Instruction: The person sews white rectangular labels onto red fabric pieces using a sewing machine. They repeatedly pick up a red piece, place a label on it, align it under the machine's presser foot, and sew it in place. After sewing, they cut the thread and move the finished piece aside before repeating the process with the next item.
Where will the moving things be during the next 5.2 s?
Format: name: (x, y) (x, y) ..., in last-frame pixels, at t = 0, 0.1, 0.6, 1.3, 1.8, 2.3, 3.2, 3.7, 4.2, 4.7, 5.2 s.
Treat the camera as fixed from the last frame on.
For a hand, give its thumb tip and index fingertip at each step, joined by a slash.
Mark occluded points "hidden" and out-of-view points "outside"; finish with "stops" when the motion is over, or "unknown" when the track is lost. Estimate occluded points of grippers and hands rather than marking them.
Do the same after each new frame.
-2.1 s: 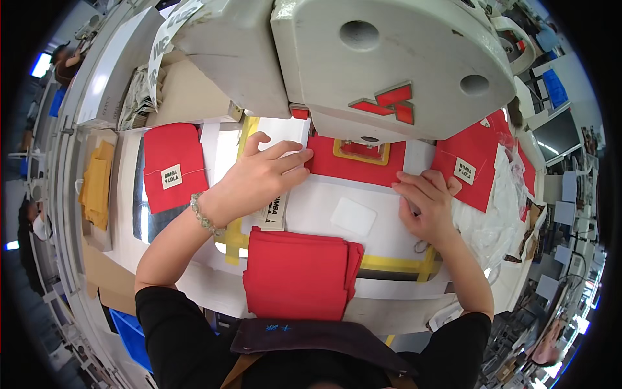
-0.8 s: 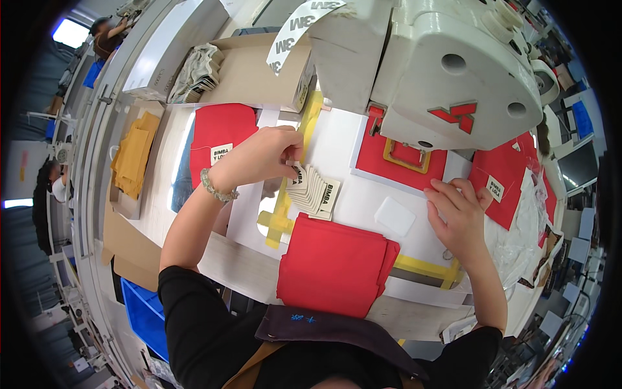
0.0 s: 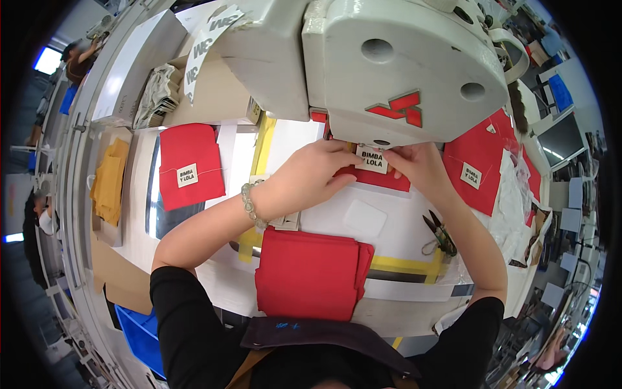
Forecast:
left hand: (351, 181)/(357, 164) (349, 192)/(361, 163) (352, 205)/(364, 161) (358, 207)/(362, 153) (338, 203)/(349, 158) (339, 187)/(345, 144) (347, 185)/(337, 141) (346, 187)/(335, 144) (344, 186)/(341, 140) (342, 169)/(334, 130) (337, 171)/(328, 137)
right hand: (383, 160)/(379, 152) (385, 145)/(380, 139) (383, 143)/(379, 132) (395, 172)/(392, 163) (381, 181)/(376, 162) (371, 179)/(363, 158) (387, 180)/(371, 157) (386, 180)/(368, 157) (383, 181)/(369, 160) (384, 165)/(370, 144) (384, 169)/(373, 147)

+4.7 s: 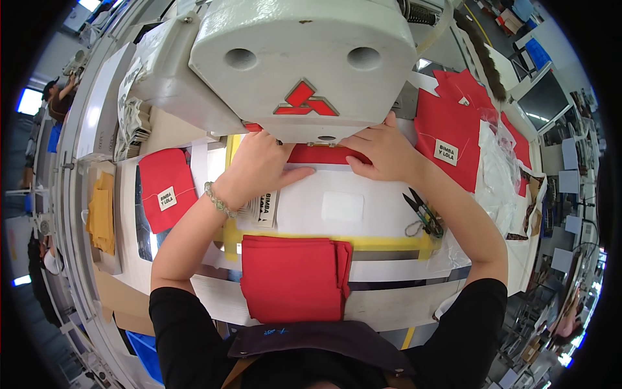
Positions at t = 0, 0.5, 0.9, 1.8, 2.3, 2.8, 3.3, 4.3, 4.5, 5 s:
white BIMBA Y LOLA label: hidden hidden hidden (318, 149) (324, 151) (331, 153) (328, 152) (311, 150) (312, 149) hidden
left hand: (310, 170)/(297, 133) (306, 172)/(293, 140) (304, 178)/(287, 147) (292, 176)/(298, 153) (307, 168)/(324, 154) (302, 165)/(319, 153) (299, 165)/(314, 154) (294, 165)/(317, 154) (297, 165)/(316, 152) (285, 151)/(290, 142)
right hand: (353, 159)/(334, 140) (354, 162)/(339, 143) (366, 171)/(350, 160) (350, 173)/(347, 172) (358, 176)/(356, 169) (352, 171)/(346, 164) (349, 175)/(343, 166) (343, 176)/(336, 168) (344, 178)/(339, 174) (346, 161)/(348, 157)

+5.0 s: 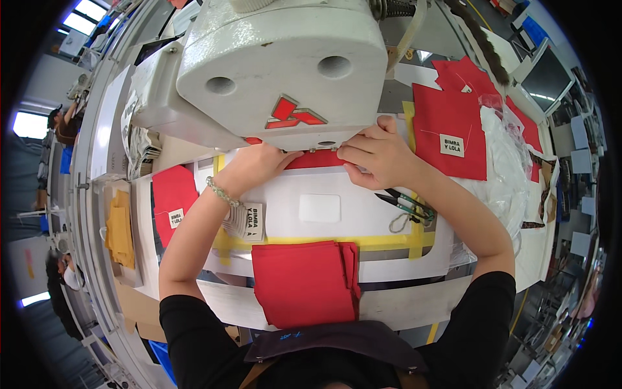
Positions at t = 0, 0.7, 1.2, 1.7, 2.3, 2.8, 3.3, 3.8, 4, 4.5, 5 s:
red fabric piece: (316, 159) (316, 159) (335, 167) (334, 162) (330, 180) (332, 181) (315, 179) (244, 203) (242, 201) (203, 165) (157, 207)
white BIMBA Y LOLA label: hidden hidden (339, 153) (340, 152) (337, 180) (336, 181) (323, 180) (258, 211) (257, 211) hidden hidden
black thread snips: (406, 204) (406, 204) (406, 204) (406, 204) (406, 204) (427, 218) (448, 188) (314, 173) (305, 172) (338, 187) (412, 194)
left hand: (291, 157)/(295, 148) (287, 166)/(295, 153) (290, 180)/(305, 167) (309, 183)/(307, 177) (298, 223)/(308, 209) (298, 222)/(311, 206) (286, 215)/(293, 206) (243, 263)/(249, 253) (238, 262)/(244, 252) (163, 164)/(168, 153) (137, 213)/(137, 199)
right hand: (350, 163)/(350, 159) (367, 175)/(365, 165) (386, 181)/(381, 174) (379, 171)/(380, 167) (399, 217)/(401, 201) (434, 227)/(439, 214) (445, 189)/(449, 175) (344, 180)/(325, 162) (330, 178)/(315, 164) (355, 192)/(347, 173) (412, 193)/(409, 172)

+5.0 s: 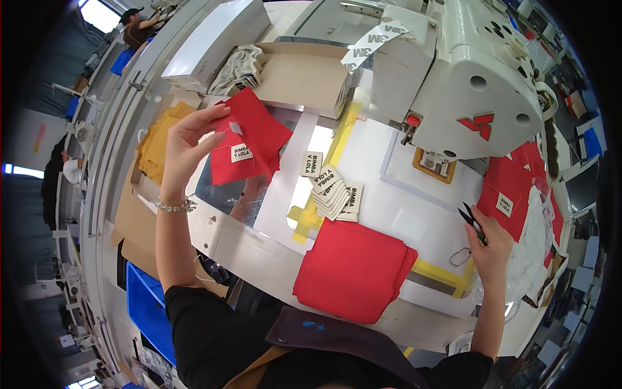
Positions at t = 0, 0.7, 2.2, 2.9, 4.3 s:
red fabric piece: (253, 128) (262, 107) (511, 259) stops
black thread snips: (474, 225) (464, 240) (462, 250) stops
left hand: (218, 124)/(226, 112) (237, 75)/(238, 77) (384, 237)/(398, 226) (401, 232)/(417, 220) (408, 234)/(414, 229)
right hand: (467, 227)/(474, 208) (461, 239)/(467, 222) (485, 302)/(507, 293) (426, 247)/(438, 230) (422, 245)/(429, 236)

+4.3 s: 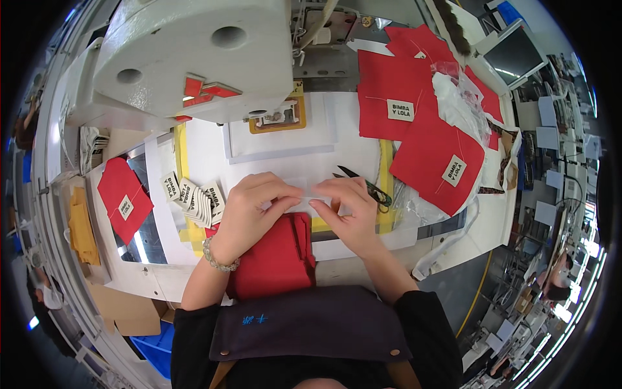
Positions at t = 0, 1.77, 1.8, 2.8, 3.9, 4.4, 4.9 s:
thin white backing patch: (305, 197) hidden hidden hidden (274, 118) stops
red fabric piece: (274, 257) (274, 257) (274, 257) (274, 257) (263, 255) (271, 273) (351, 151)
left hand: (291, 200)/(293, 193) (306, 163)/(295, 120) (304, 162)/(295, 120) (290, 155)/(295, 123) (259, 233)/(261, 228) (256, 258)/(263, 259) (368, 207)/(375, 186)
right hand: (315, 201)/(314, 191) (303, 168)/(298, 142) (303, 168)/(298, 142) (319, 145)/(317, 127) (306, 240)/(307, 226) (301, 289)/(295, 288) (382, 174)/(390, 135)

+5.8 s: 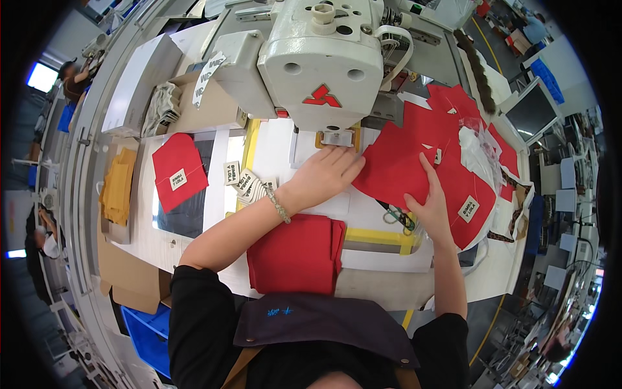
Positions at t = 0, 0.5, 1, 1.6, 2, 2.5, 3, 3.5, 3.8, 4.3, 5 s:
red fabric piece: (395, 167) (390, 169) (394, 171) (377, 160) (346, 149) (335, 148) (336, 149) stops
left hand: (344, 180)/(358, 161) (342, 177)/(348, 141) (349, 199)/(363, 179) (331, 181)/(342, 171) (304, 165)/(311, 153) (293, 170)/(293, 154) (295, 172)/(294, 162) (293, 172)/(294, 165) (291, 173)/(292, 165) stops
right hand: (407, 196)/(420, 154) (409, 204)/(422, 168) (407, 205)/(417, 173) (396, 182)/(411, 141) (372, 187)/(365, 166) (365, 178)/(362, 158) (367, 178)/(362, 158) (378, 176)/(370, 159) (385, 184)/(376, 173) stops

